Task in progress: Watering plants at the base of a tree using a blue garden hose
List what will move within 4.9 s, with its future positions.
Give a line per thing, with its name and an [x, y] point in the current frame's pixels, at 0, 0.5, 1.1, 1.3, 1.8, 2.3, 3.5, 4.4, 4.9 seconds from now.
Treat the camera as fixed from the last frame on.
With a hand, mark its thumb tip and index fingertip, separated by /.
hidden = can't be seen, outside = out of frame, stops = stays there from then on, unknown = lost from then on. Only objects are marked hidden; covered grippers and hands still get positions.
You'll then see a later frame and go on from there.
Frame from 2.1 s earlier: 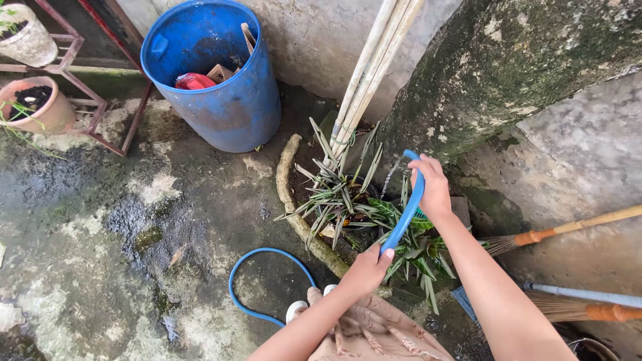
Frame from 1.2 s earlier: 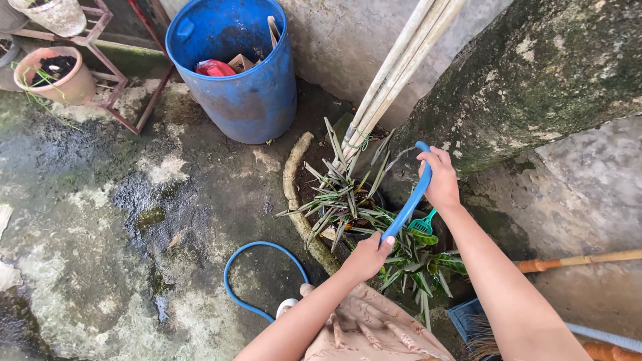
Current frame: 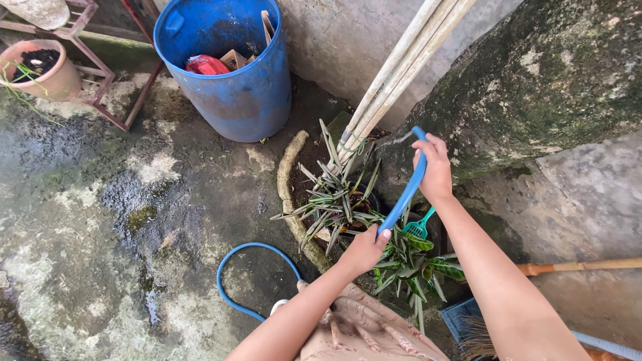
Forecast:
blue garden hose: [406, 197] [382, 199] [340, 179] [327, 176] [319, 195] [322, 205] [299, 202] [336, 230] [349, 241]
left hand: [387, 232]/[378, 230] [368, 240]/[360, 238] [318, 219]/[320, 221] [304, 216]/[308, 219] [288, 225]/[287, 236] [288, 235]/[290, 246] [280, 238]/[277, 252] [307, 259]/[303, 270] [315, 272]/[310, 281]
right hand: [417, 151]/[415, 145] [382, 151]/[375, 149] [343, 136]/[338, 132] [329, 129]/[325, 124] [343, 151]/[334, 151] [341, 170]/[339, 162] [307, 156]/[301, 158] [356, 197]/[354, 193] [364, 208]/[367, 198]

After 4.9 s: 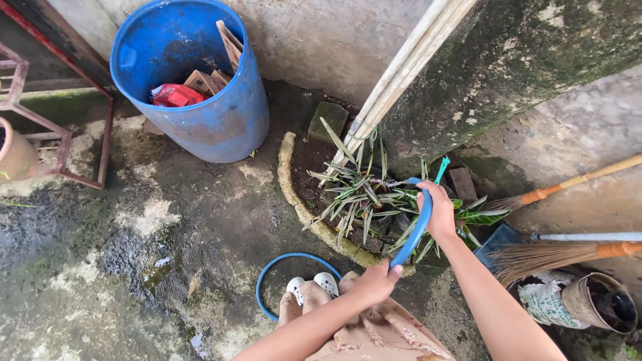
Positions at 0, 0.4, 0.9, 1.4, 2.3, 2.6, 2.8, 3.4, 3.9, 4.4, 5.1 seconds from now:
blue garden hose: [419, 229] [421, 225] [408, 242] [399, 246] [412, 213] [410, 201] [408, 198] [401, 209] [395, 213] [388, 203] [383, 202]
left hand: [402, 268]/[397, 279] [412, 266]/[407, 273] [395, 217]/[399, 221] [386, 186]/[405, 179] [413, 181]/[421, 190] [390, 183]/[410, 177] [366, 218]/[380, 216] [338, 174]/[348, 151] [323, 168]/[326, 143] [316, 172]/[322, 146] [306, 178]/[312, 152]
right hand: [420, 194]/[418, 184] [434, 191]/[425, 185] [413, 188]/[415, 180] [398, 188]/[398, 183] [407, 216]/[413, 202] [405, 206]/[409, 200] [403, 201]/[409, 200] [398, 217]/[403, 213] [391, 221]/[396, 216] [382, 208]/[387, 205] [378, 207]/[384, 205]

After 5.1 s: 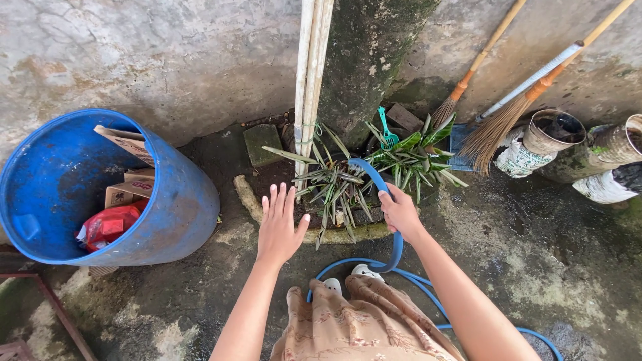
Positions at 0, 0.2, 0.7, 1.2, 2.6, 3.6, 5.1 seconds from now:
blue garden hose: [381, 186] [382, 189] [386, 205] [372, 222] [395, 216] [428, 209] [454, 134]
left hand: [308, 215]/[294, 189] [309, 215]/[295, 189] [308, 223]/[295, 197] [305, 232]/[292, 206] [302, 239]/[290, 215] [305, 221]/[291, 198] [332, 183]/[315, 165]
right hand: [382, 193]/[382, 187] [383, 197]/[382, 191] [389, 217]/[386, 210] [375, 231]/[372, 223] [399, 225]/[395, 219] [414, 152]/[412, 147] [435, 79]/[431, 74]

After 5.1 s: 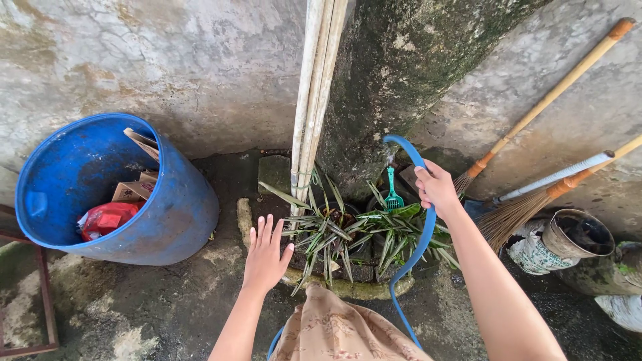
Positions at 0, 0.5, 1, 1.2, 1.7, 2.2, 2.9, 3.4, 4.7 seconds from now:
blue garden hose: [428, 227] [429, 231] [427, 236] [424, 238] [396, 237] [356, 228] [335, 231] [342, 230] [382, 224]
left hand: [293, 245]/[283, 221] [298, 247]/[288, 223] [295, 246]/[284, 221] [292, 245]/[282, 219] [266, 227]/[260, 203] [241, 199]/[241, 177] [221, 192]/[224, 172] [224, 193]/[228, 173] [239, 212]/[236, 191]
right hand: [417, 168]/[417, 161] [415, 175]/[415, 169] [410, 181]/[408, 175] [408, 183]/[408, 176] [385, 181]/[388, 175] [348, 174]/[355, 169] [329, 179]/[336, 176] [347, 179]/[357, 177] [376, 175]/[383, 172]

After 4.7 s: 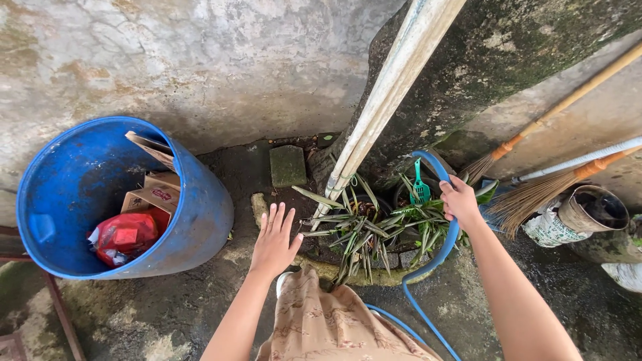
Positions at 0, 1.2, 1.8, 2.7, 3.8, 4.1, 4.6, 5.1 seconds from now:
blue garden hose: [451, 236] [454, 237] [452, 243] [480, 232] [494, 216] [480, 221] [456, 221] [456, 219]
left hand: [302, 237]/[294, 211] [306, 233]/[298, 208] [305, 234]/[297, 209] [318, 237]/[310, 211] [329, 235]/[320, 210] [332, 234]/[323, 209] [329, 234]/[320, 209] [327, 225]/[319, 200]
right hand: [443, 183]/[445, 178] [444, 185]/[446, 181] [444, 191]/[446, 187] [476, 177]/[475, 172] [496, 159]/[495, 154] [475, 167]/[474, 162] [441, 164]/[439, 156] [439, 163]/[439, 154]

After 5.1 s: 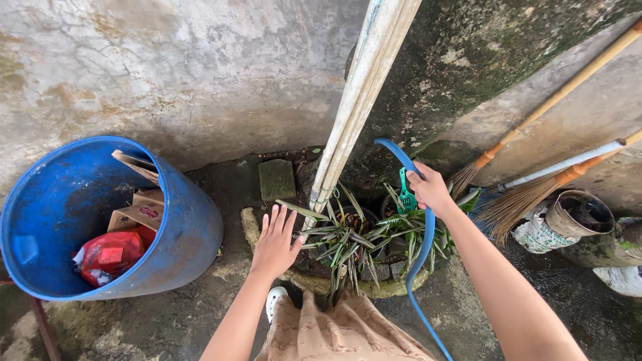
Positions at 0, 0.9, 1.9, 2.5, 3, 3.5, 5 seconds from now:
blue garden hose: [429, 229] [422, 230] [415, 226] [411, 232] [399, 242] [388, 246] [306, 272]
left hand: [303, 238]/[296, 214] [306, 235]/[295, 210] [290, 226]/[284, 202] [284, 221]/[279, 196] [282, 172]/[277, 141] [266, 166]/[262, 134] [197, 204]/[199, 174]
right hand: [411, 174]/[411, 165] [397, 170]/[402, 159] [397, 164]/[404, 155] [402, 167]/[413, 157] [396, 173]/[408, 164] [389, 179]/[399, 170] [300, 204]/[313, 197]

